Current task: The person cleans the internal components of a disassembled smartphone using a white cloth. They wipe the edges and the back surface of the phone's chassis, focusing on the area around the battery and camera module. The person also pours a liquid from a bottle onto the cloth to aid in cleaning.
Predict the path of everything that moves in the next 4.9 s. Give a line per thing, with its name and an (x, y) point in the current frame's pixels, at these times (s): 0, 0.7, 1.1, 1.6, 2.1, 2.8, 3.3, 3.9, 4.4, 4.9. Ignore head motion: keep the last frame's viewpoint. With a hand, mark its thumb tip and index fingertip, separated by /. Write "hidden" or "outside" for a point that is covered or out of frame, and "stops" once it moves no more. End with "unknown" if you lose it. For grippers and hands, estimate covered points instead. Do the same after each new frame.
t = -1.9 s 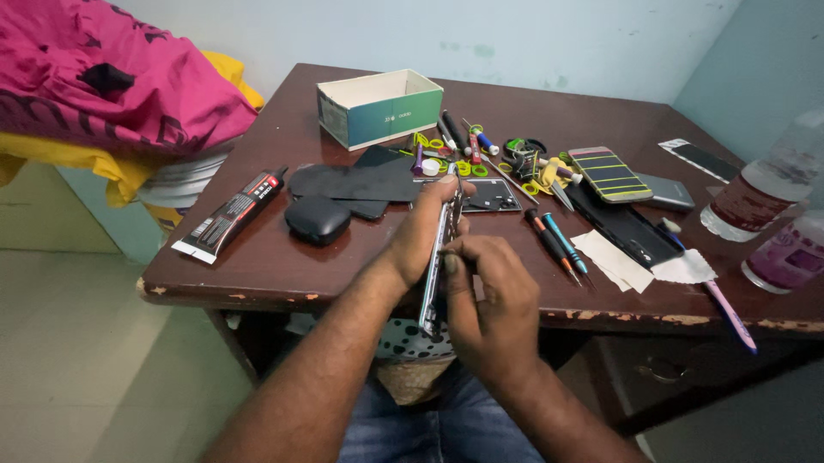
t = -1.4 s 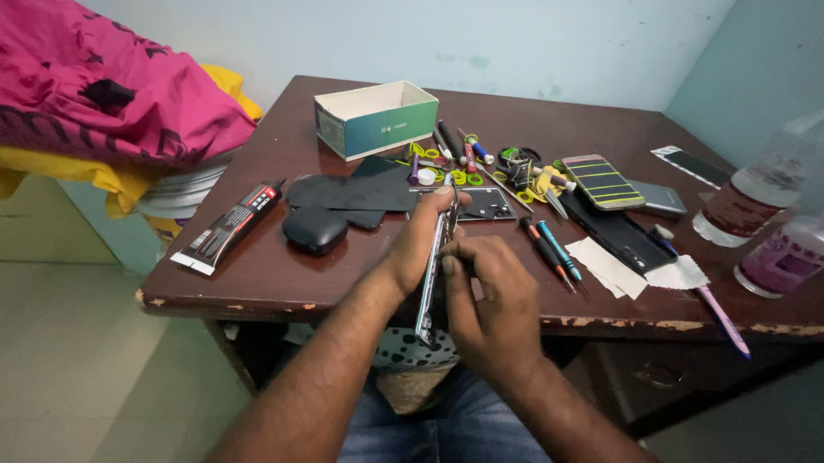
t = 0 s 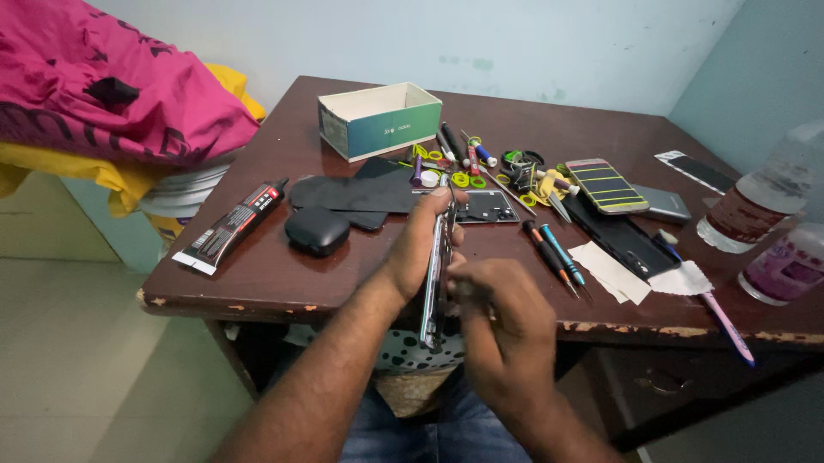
small thin scraper blade: hidden (503, 219) (495, 218) hidden hidden (517, 249) hidden hidden hidden hidden
right hand: (468, 289)/(459, 273) (506, 225)/(508, 211) (499, 222)/(496, 216) (493, 229)/(488, 235) (506, 223)/(481, 238) (519, 269)/(515, 226) (744, 152)/(733, 129) (705, 189)/(699, 181) (709, 212)/(708, 205) (695, 144)/(696, 131)

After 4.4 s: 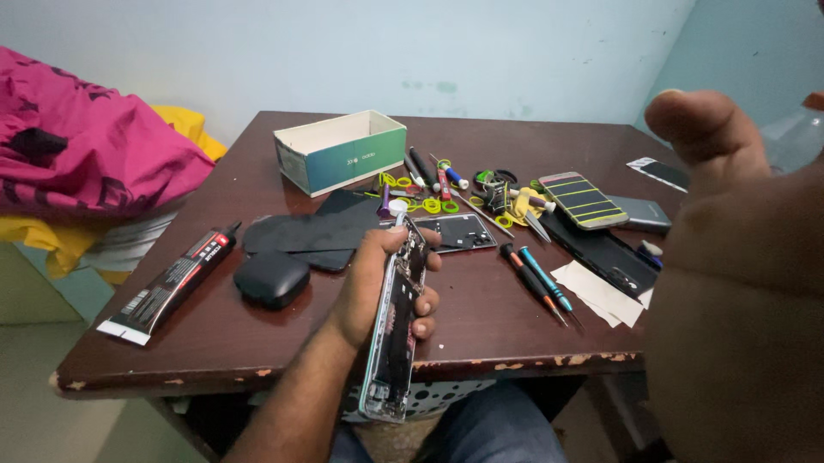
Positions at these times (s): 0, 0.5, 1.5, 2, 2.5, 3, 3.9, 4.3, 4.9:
left hand: (394, 228)/(433, 241) (397, 232)/(433, 241) (388, 244)/(429, 248) (390, 243)/(429, 248) (386, 241)/(425, 246) (391, 241)/(426, 245) stops
right hand: (694, 223)/(692, 216) (672, 155)/(671, 141) (415, 341)/(401, 329) (404, 335)/(397, 325) (401, 336)/(398, 336) (403, 338)/(400, 338) (405, 337)/(403, 339) stops

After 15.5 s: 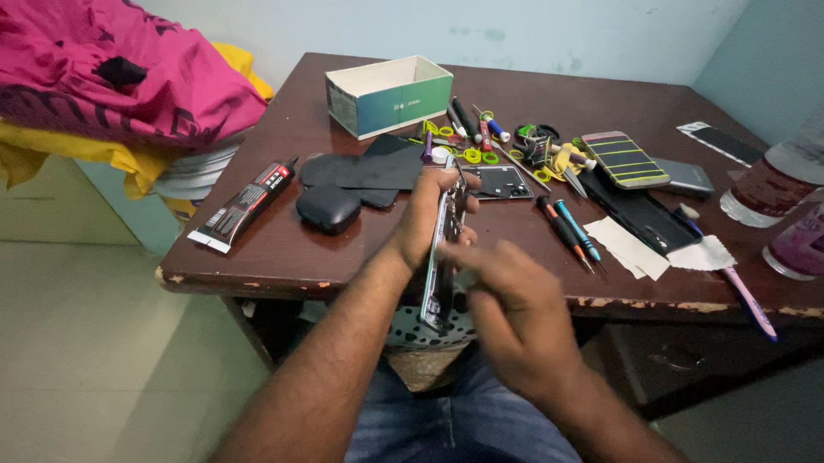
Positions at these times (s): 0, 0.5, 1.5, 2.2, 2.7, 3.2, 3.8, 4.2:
disassembled smartphone chassis: (443, 247) (445, 246) (460, 240) (424, 217) (425, 195) (435, 195) (444, 193) (452, 191)
small thin scraper blade: hidden (527, 244) hidden hidden (467, 219) (445, 215) stops
left hand: (446, 165)/(478, 181) (440, 164)/(496, 174) (440, 160)/(490, 169) (365, 172)/(432, 155) (401, 153)/(460, 184) (428, 147)/(462, 211) (441, 146)/(474, 194) (437, 148)/(482, 204)
right hand: (481, 288)/(448, 254) (521, 259)/(524, 217) (545, 214)/(548, 193) (542, 208)/(542, 192) (474, 231)/(470, 219) (454, 216)/(451, 211) (453, 213)/(448, 211) (457, 218)/(450, 218)

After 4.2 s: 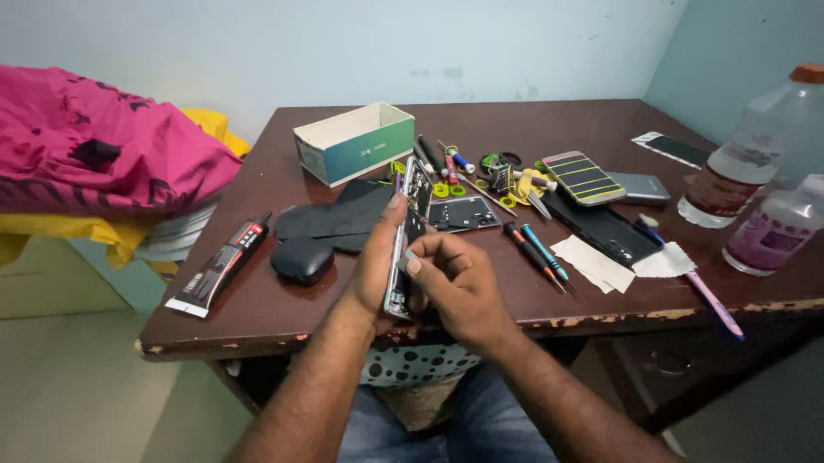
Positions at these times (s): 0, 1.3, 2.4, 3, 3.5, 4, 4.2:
left hand: (389, 201)/(439, 247) (391, 199)/(426, 240) (386, 197)/(420, 233) stops

